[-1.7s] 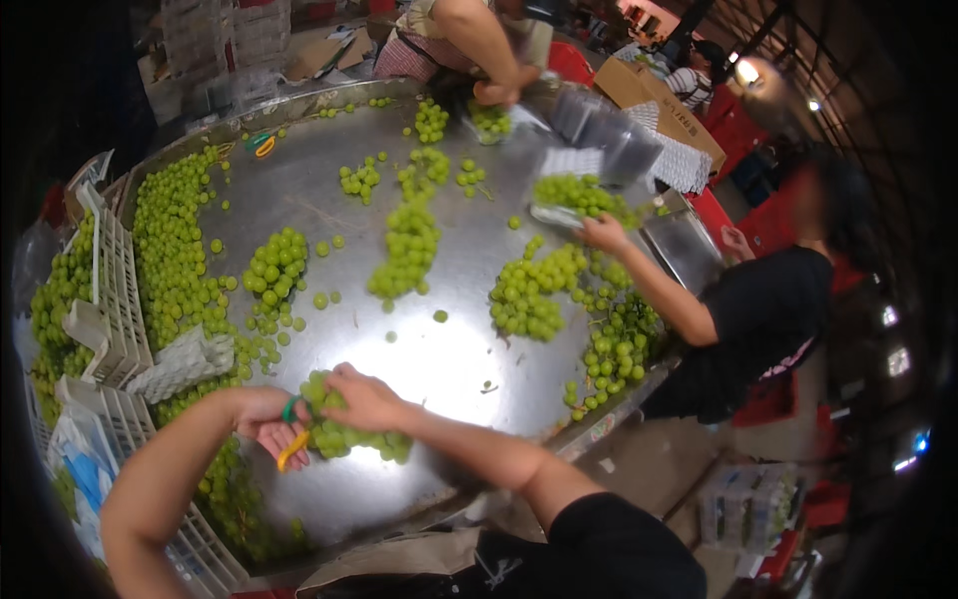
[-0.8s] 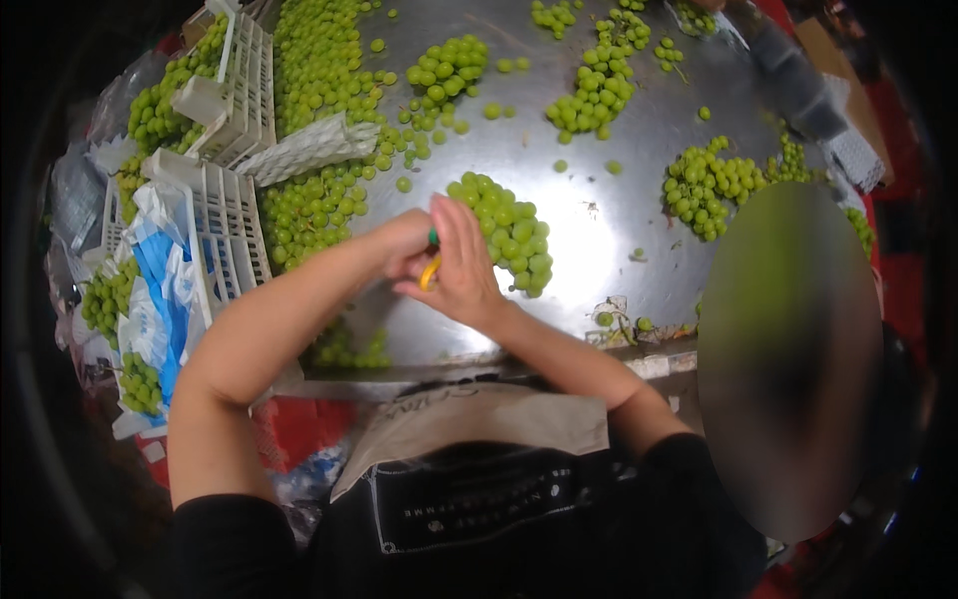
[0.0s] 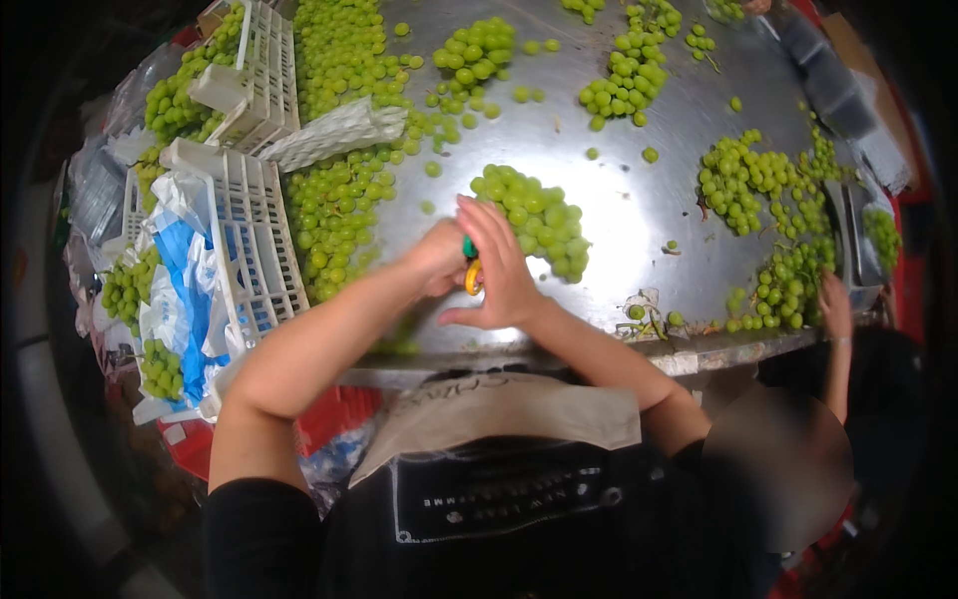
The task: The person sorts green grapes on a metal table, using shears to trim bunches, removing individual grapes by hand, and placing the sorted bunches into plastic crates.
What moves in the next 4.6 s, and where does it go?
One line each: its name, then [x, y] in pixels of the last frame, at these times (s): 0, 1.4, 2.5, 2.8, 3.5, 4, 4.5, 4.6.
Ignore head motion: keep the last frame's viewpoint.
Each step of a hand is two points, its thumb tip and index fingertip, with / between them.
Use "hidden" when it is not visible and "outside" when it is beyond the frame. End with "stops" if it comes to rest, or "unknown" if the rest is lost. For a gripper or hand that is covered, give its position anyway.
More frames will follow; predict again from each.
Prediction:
green and yellow handled shears: [472, 262] [475, 261] [465, 290] [470, 257] [472, 257] [477, 263] [471, 277] [481, 262]
large green grape bunch: [533, 219] [506, 215] [533, 214] stops
left hand: [489, 222]/[494, 230] [491, 240]/[494, 252] [477, 226]/[494, 229] [477, 216]/[494, 217] [467, 214]/[493, 226] [482, 254]/[487, 258] [487, 240]/[500, 249] [488, 254]/[498, 262]
right hand: [437, 305]/[460, 221] [506, 269]/[522, 165] [434, 323]/[443, 231] [462, 259]/[455, 227] [455, 269]/[457, 224] [460, 266]/[454, 243] [453, 312]/[442, 237] [486, 301]/[481, 199]

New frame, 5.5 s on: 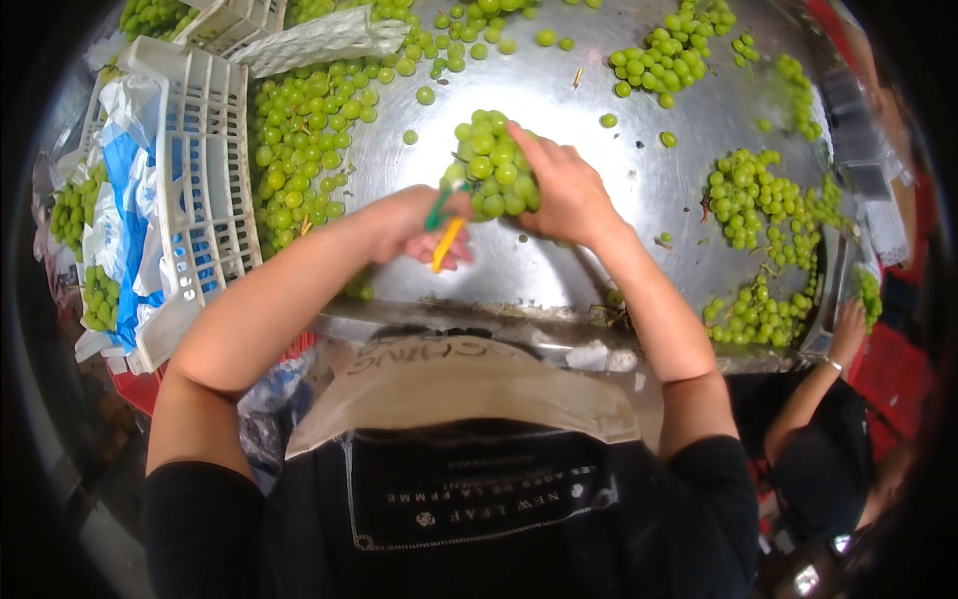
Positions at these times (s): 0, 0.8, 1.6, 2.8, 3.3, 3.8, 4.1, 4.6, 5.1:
green and yellow handled shears: [446, 225] [453, 228] [441, 219] [435, 238] [437, 238] [431, 224] [387, 230] stops
large green grape bunch: [497, 165] [525, 166] [525, 166] [525, 166] [525, 166] [525, 166] [500, 167] [507, 166] [552, 162]
left hand: [473, 211]/[467, 238] [477, 179]/[488, 199] [465, 172]/[483, 193] [457, 188]/[481, 207] [442, 183]/[463, 200] [450, 233]/[444, 242] [377, 251]/[374, 221] [454, 160]/[451, 159] [416, 151]/[419, 161]
right hand: [526, 208]/[515, 125] [422, 274]/[430, 166] [433, 229]/[439, 167] [422, 259]/[433, 182] [434, 238]/[430, 188] [460, 252]/[488, 132] [530, 212]/[540, 125] [540, 201]/[545, 123] [558, 182]/[574, 118]

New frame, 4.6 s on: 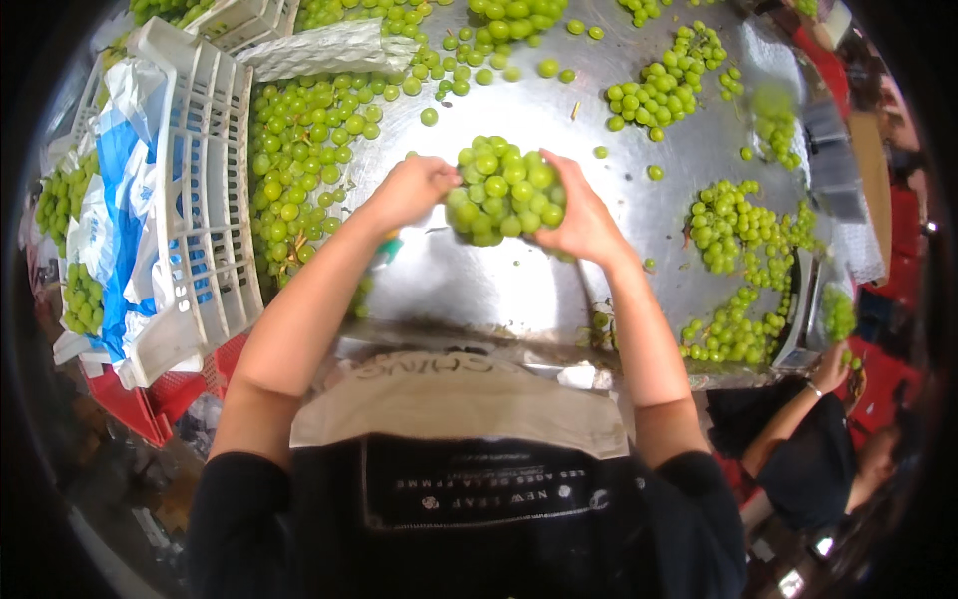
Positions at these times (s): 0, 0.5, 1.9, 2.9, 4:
large green grape bunch: [506, 192] [548, 190] [569, 308] [552, 301] [576, 305]
medium green grape bunch: hidden [446, 180] hidden hidden [485, 249]
left hand: [454, 183]/[449, 182] [417, 172]/[418, 182] [529, 282]/[549, 236] [491, 242]/[525, 179] [489, 299]/[522, 264]
right hand: [536, 227]/[545, 152] [555, 210]/[570, 148] [572, 352]/[590, 200] [591, 356]/[568, 200] [608, 350]/[577, 203]

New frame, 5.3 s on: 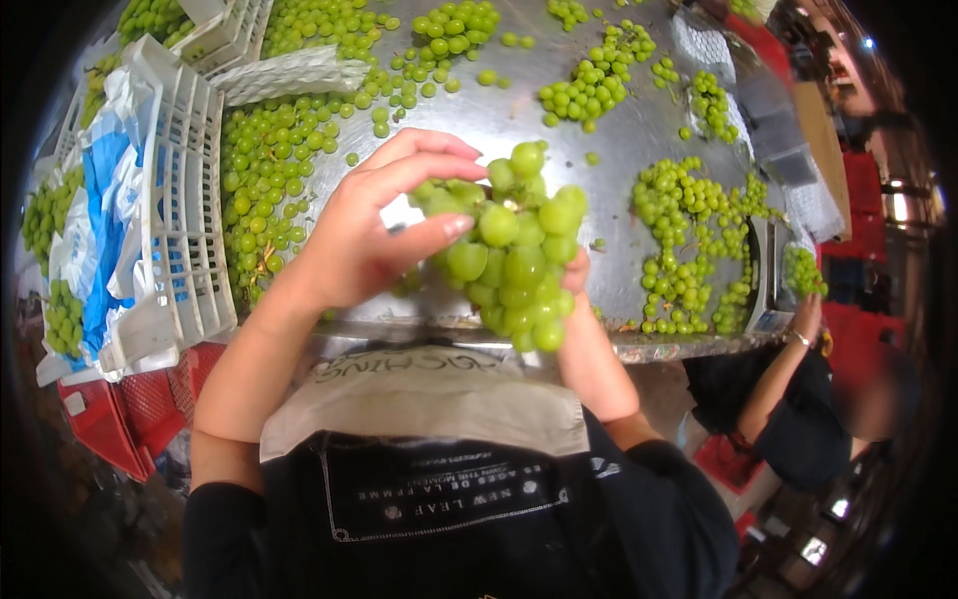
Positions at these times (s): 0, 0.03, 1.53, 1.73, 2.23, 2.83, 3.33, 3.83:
large green grape bunch: [518, 244] [518, 241] [521, 219] [524, 214] [515, 186] [478, 169] [466, 168] [491, 181]
left hand: [448, 228]/[479, 182] [452, 228]/[482, 180] [452, 205]/[458, 167] [446, 206]/[451, 174] [464, 214]/[459, 184] [447, 172]/[435, 131] [422, 165]/[449, 145] [452, 205]/[447, 184]
right hand: [559, 239]/[479, 200] [564, 237]/[481, 199] [547, 200]/[488, 189] [569, 195]/[493, 175] [544, 186]/[547, 155] [512, 200]/[548, 155] [549, 177]/[507, 149] [538, 181]/[496, 158]

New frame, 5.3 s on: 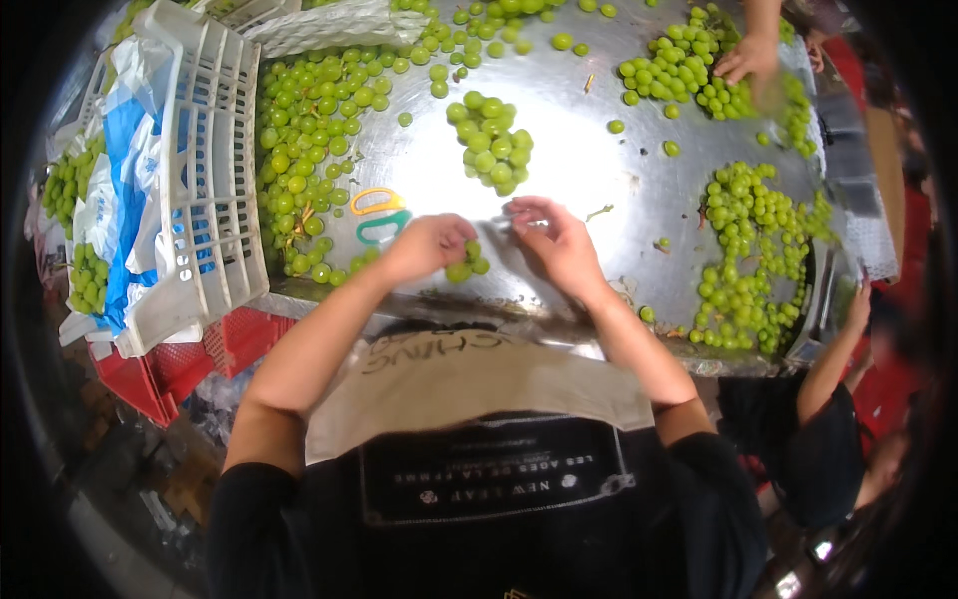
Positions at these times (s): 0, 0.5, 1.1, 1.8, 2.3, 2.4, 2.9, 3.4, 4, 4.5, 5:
medium green grape bunch: [489, 141] [489, 141] [489, 141] [489, 141] [489, 141] [489, 141] [489, 141] [489, 141] [489, 141] [516, 159] [555, 142]
small sprig of green grapes: [467, 262] [473, 251] [597, 215] [543, 200] [537, 195] [543, 195] [560, 224] [575, 246] hidden hidden hidden
left hand: [463, 257]/[471, 238] [442, 210]/[448, 201] [520, 237]/[522, 199] [525, 188]/[546, 201] [503, 175]/[538, 203] [503, 175]/[535, 205] [517, 185]/[531, 234] [483, 211]/[465, 213] [448, 134]/[450, 115] [502, 133]/[507, 124] [509, 117]/[536, 121]
right hand: [519, 228]/[514, 205] [488, 246]/[481, 238] [600, 193]/[552, 183] [577, 196]/[541, 184] [555, 215]/[549, 193] [552, 213]/[569, 188] [544, 216]/[542, 183] [544, 228]/[542, 214] [780, 302]/[783, 306] [647, 168]/[655, 145] [648, 136]/[595, 84]

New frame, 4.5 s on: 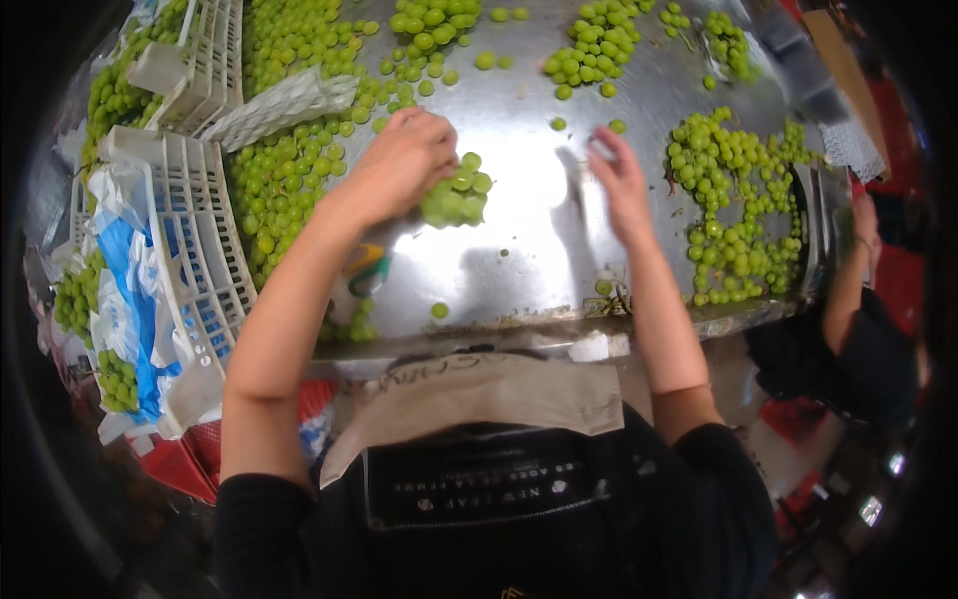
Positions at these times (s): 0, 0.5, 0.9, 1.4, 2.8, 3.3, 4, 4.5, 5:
medium green grape bunch: [454, 192] [469, 169] [472, 177] [505, 183] [482, 173] [511, 192] [509, 180] [501, 180] [468, 183]
single green grape: hidden hidden hidden hidden hidden [475, 223] [259, 169] hidden hidden
left hand: [446, 168]/[448, 158] [439, 155]/[467, 149] [441, 173]/[472, 164] [432, 190]/[463, 185] [449, 231]/[461, 162] [459, 225]/[431, 171] [299, 209]/[373, 155] [463, 233]/[456, 155] [381, 193]/[459, 172]
right hand: [594, 154]/[599, 128] [563, 130]/[505, 98] [561, 133]/[507, 105] [569, 134]/[510, 117] [577, 160]/[551, 105] [590, 133]/[517, 119] [596, 139]/[535, 116] [601, 142]/[541, 109] [532, 195]/[539, 110]

